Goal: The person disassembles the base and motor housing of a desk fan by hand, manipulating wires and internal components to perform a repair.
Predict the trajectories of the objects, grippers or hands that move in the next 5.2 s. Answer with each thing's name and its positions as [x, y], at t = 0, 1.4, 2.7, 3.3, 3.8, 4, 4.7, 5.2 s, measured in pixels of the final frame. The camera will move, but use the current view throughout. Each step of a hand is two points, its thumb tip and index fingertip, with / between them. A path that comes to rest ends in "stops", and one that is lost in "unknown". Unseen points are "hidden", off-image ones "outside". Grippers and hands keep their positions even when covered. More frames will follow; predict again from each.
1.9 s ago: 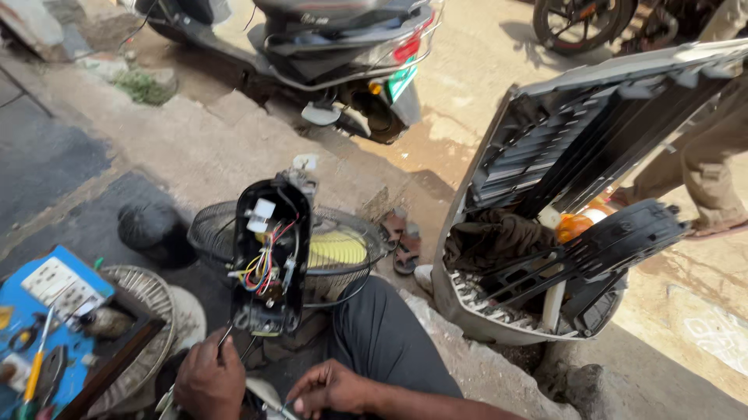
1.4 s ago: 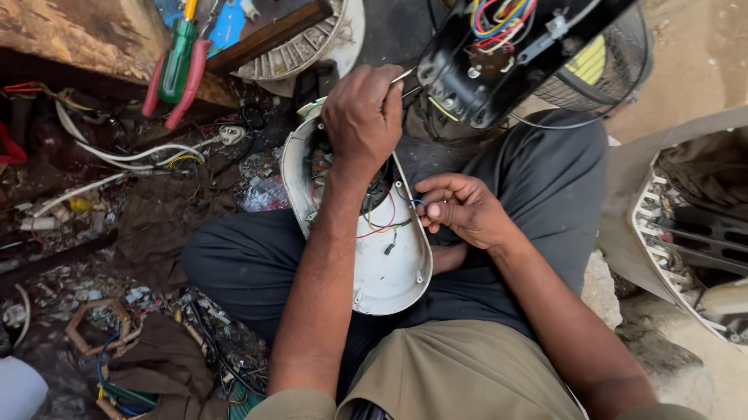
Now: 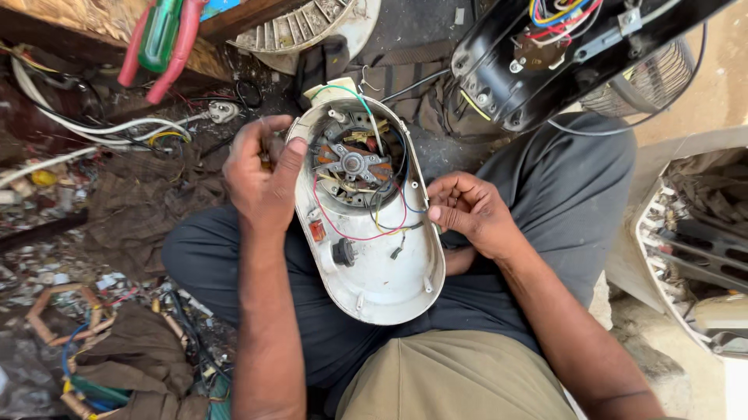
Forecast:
white motor housing: [367, 204] [366, 209] [361, 208] [340, 216] [335, 212] [339, 209] [372, 190] [372, 190]
small yellow-handled screwdriver: [267, 157] [274, 132] [255, 114] [254, 116] [254, 118] [262, 142] [296, 241] [323, 220]
left hand: [301, 141]/[288, 124] [289, 123]/[280, 119] [262, 119]/[272, 112] [252, 125]/[267, 120] [252, 126]/[269, 120] [251, 130]/[262, 121] [293, 249]/[284, 236] [323, 234]/[318, 202]
right hand: [432, 211]/[428, 193] [428, 255]/[431, 237] [373, 272]/[376, 250] [309, 260]/[302, 242] [307, 252]/[306, 233] [308, 245]/[308, 231] [464, 179]/[468, 173] [445, 181]/[447, 175]

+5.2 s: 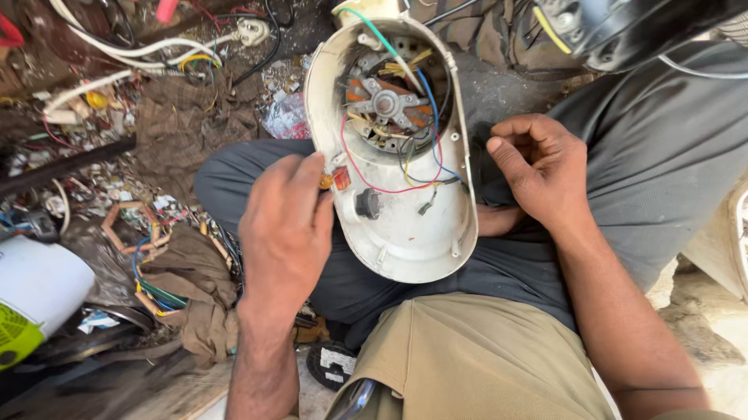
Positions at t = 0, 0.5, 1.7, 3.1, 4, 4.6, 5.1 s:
small yellow-handled screwdriver: [326, 181] [333, 177] [328, 192] [309, 190] [421, 228] [368, 117] [357, 102]
left hand: [327, 197]/[319, 159] [330, 191]/[325, 170] [319, 212]/[318, 191] [322, 183]/[312, 183] [410, 241]/[414, 227] [356, 134]/[354, 107] [356, 109]/[356, 81]
right hand: [492, 144]/[497, 136] [488, 142]/[492, 131] [483, 143]/[487, 132] [480, 145]/[484, 134] [481, 139]/[485, 131] [475, 140]/[479, 136] [465, 130]/[470, 125]

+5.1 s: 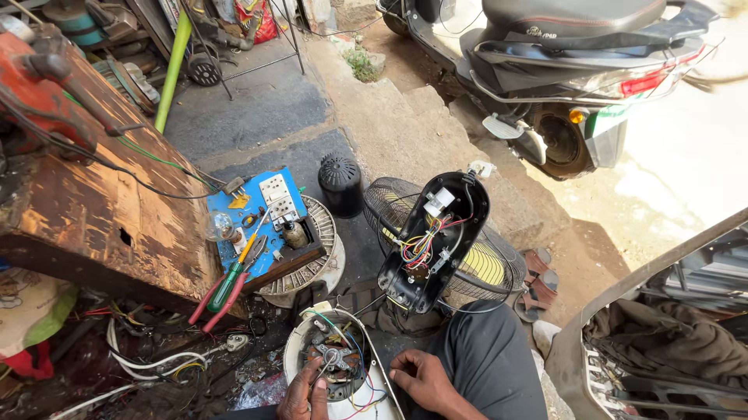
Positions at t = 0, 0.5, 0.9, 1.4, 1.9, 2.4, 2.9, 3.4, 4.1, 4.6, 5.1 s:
white motor housing: [339, 367] [339, 367] [347, 372] [345, 371] [351, 369] [350, 370] [350, 363] [353, 359] [355, 353] [364, 349] [375, 350]
left hand: [318, 379]/[316, 359] [320, 381]/[318, 364] [322, 381]/[320, 364] [322, 382]/[321, 363] [320, 385]/[319, 366] [320, 384]/[318, 366] [316, 382]/[313, 366] [317, 375]/[317, 357] [330, 353]/[327, 333] unknown
right hand: [393, 374]/[395, 370] [393, 380]/[392, 374] [396, 368]/[388, 375] [406, 363]/[389, 364] [403, 368]/[385, 366] [402, 368]/[384, 365] [401, 365]/[383, 363] [400, 365]/[381, 363] [397, 373]/[378, 369] [400, 371]/[379, 369] [405, 368]/[386, 364]

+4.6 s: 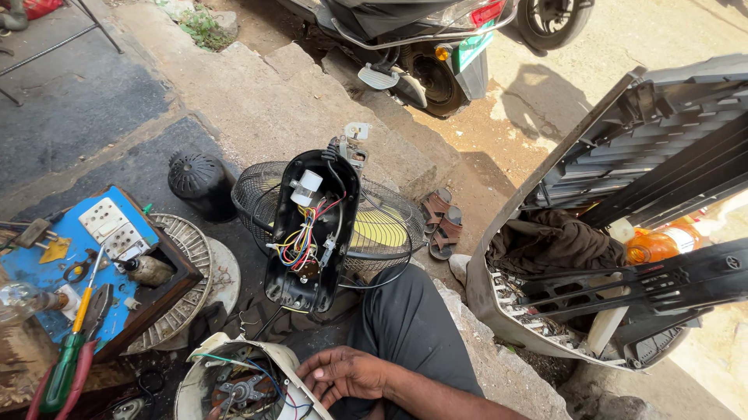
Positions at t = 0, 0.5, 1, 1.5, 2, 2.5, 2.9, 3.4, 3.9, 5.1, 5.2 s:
white motor housing: [248, 384] [255, 384] [251, 394] [254, 403] [259, 395] [253, 394] [256, 392] [257, 395] [257, 396] [267, 411] [268, 411]
small yellow-handled screwdriver: [226, 412] [225, 415] [223, 418] [237, 407] [237, 405] [226, 410] [228, 409] [228, 398] [238, 410] outside outside
right hand: [317, 372]/[297, 377] [322, 367]/[303, 369] [316, 366]/[299, 365] [314, 375]/[299, 372] [316, 390]/[297, 379] [318, 382]/[294, 366] stops

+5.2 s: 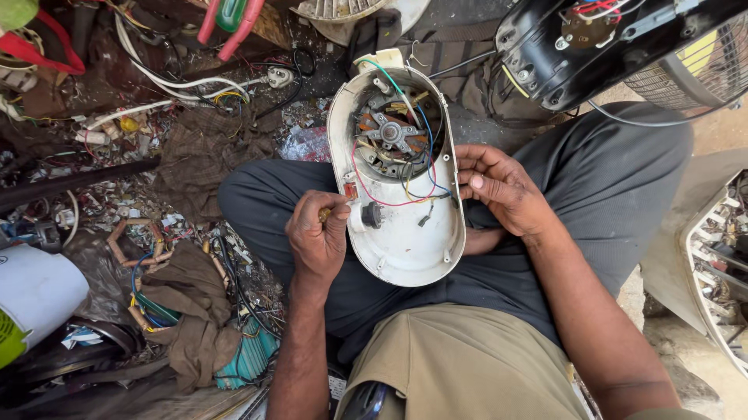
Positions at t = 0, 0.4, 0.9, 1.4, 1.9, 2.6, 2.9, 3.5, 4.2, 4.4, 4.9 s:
small yellow-handled screwdriver: [326, 213] [317, 196] [340, 190] [342, 191] [343, 191] [344, 187] hidden hidden hidden hidden hidden
left hand: [349, 205]/[339, 202] [337, 185]/[333, 189] [331, 190]/[324, 175] [347, 194]/[339, 184] [351, 193]/[340, 184] [350, 194]/[340, 168] [376, 141]/[336, 90] [408, 144]/[357, 76] [398, 134]/[348, 85] [390, 141]/[381, 119] [389, 142]/[400, 133]

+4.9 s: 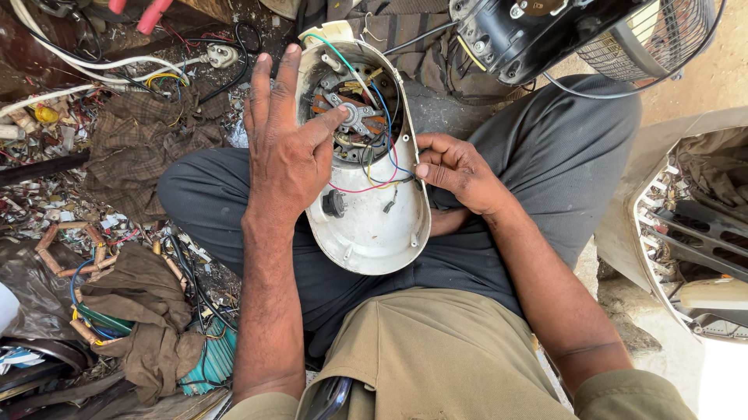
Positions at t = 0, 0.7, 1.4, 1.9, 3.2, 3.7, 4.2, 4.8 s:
white motor housing: [362, 156] [361, 158] [379, 163] [380, 139] [385, 132] [383, 140] [382, 155] [347, 178]
small yellow-handled screwdriver: hidden hidden hidden [278, 176] [272, 106] [275, 96] [266, 102] [308, 76]
left hand: [335, 128]/[346, 118] [307, 122]/[298, 89] [323, 180]/[316, 169] [271, 155]/[269, 149] [258, 93]/[274, 94] [274, 101]/[272, 83] [269, 109]/[254, 91] [312, 93]/[294, 70]
right hand: [419, 170]/[405, 146] [421, 172]/[408, 147] [441, 154]/[426, 134] [439, 157]/[424, 137] [443, 150]/[428, 136] [442, 153]/[427, 137] [444, 154]/[428, 137] [394, 135]/[398, 101]

